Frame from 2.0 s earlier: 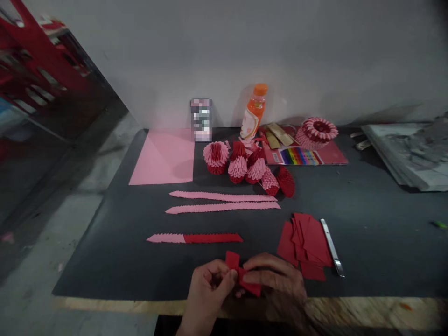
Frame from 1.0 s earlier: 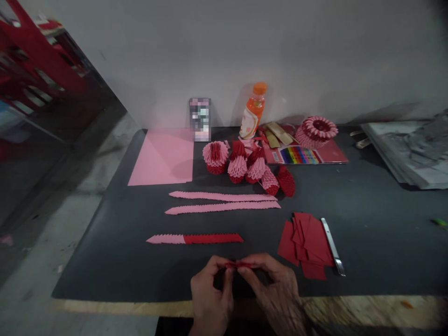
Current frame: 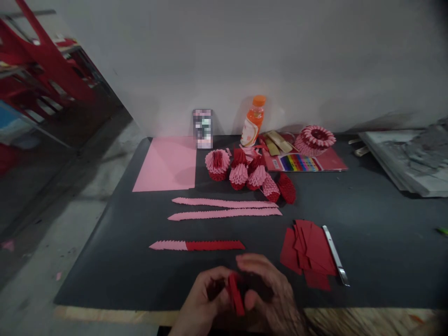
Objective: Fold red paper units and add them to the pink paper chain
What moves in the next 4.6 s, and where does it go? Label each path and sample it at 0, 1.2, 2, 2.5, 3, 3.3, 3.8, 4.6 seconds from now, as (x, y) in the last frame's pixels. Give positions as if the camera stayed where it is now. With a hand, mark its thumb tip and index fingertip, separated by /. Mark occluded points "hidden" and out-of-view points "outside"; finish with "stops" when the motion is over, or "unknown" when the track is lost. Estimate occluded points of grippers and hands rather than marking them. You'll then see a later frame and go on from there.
folded red paper unit: (236, 294) (234, 272) (232, 272) (232, 274) (233, 274) (232, 274) (235, 270) (232, 281)
right hand: (241, 302)/(235, 277) (236, 269)/(237, 272) (240, 269)/(238, 271) (261, 289)/(240, 276) (260, 292)/(238, 281) (247, 276)/(244, 276) (249, 271)/(246, 276) unknown

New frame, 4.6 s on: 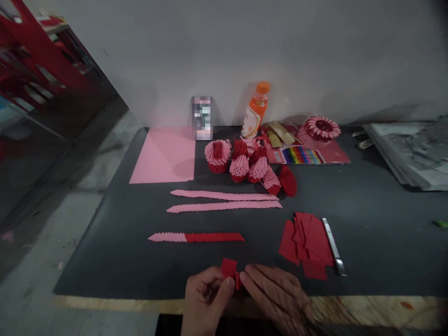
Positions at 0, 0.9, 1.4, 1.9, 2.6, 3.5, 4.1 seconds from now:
left hand: (234, 279)/(233, 292) (233, 271)/(237, 272) (229, 263)/(233, 277) (232, 270)/(234, 270) (233, 266)/(236, 278) (238, 261)/(237, 266) (234, 263)/(237, 267)

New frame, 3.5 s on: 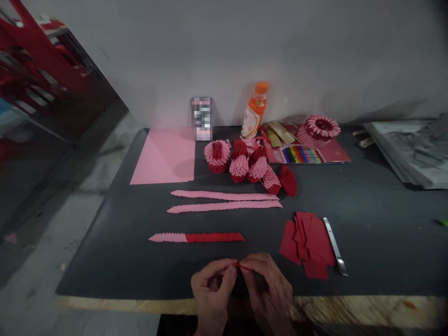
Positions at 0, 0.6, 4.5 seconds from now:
left hand: (238, 261)/(237, 266) (233, 264)/(237, 267) (207, 125)/(199, 111)
right hand: (247, 264)/(240, 268) (252, 287)/(234, 275) unknown

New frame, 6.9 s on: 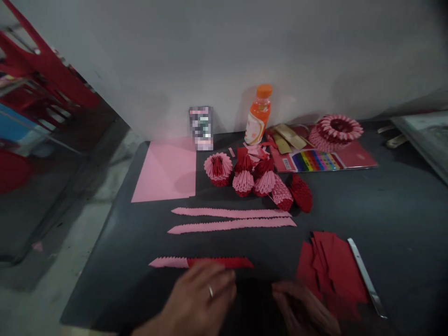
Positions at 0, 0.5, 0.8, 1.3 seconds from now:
pink and red paper chain: (199, 261) (200, 267) (196, 274) (196, 276)
left hand: (224, 285)/(243, 284) (236, 273)/(253, 266) (233, 282)/(255, 271) (233, 286)/(252, 272)

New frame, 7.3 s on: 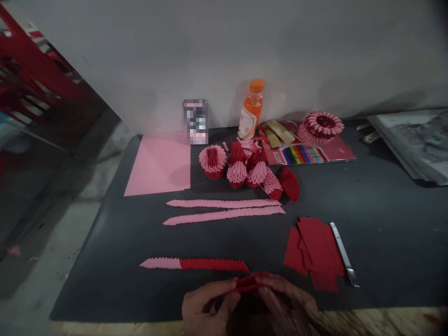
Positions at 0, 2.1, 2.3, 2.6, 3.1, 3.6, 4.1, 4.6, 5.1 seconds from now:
red paper rectangle: (249, 282) hidden (242, 280) (251, 287) (246, 288) (243, 277) (242, 274) (236, 277) (244, 296)
right hand: (253, 289)/(253, 284) (290, 271)/(309, 246) unknown

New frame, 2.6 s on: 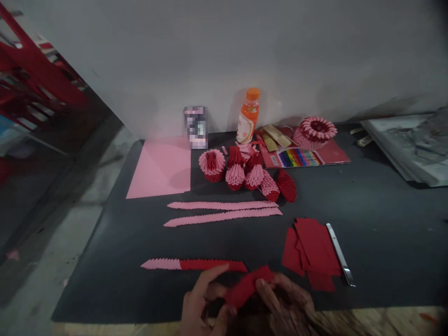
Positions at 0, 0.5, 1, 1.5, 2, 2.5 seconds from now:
red paper rectangle: (249, 287) (245, 288) (242, 277) (240, 274) (235, 278) (242, 296)
left hand: (233, 298)/(229, 269) (236, 297)/(241, 298) (232, 269)/(231, 275) (232, 267)/(226, 275) (232, 274)/(233, 293) (246, 299)/(237, 314)
right hand: (250, 282)/(257, 295) (241, 287)/(249, 293) (236, 287)/(246, 289) (239, 283)/(241, 271) (241, 293)/(244, 268) (250, 291)/(245, 305)

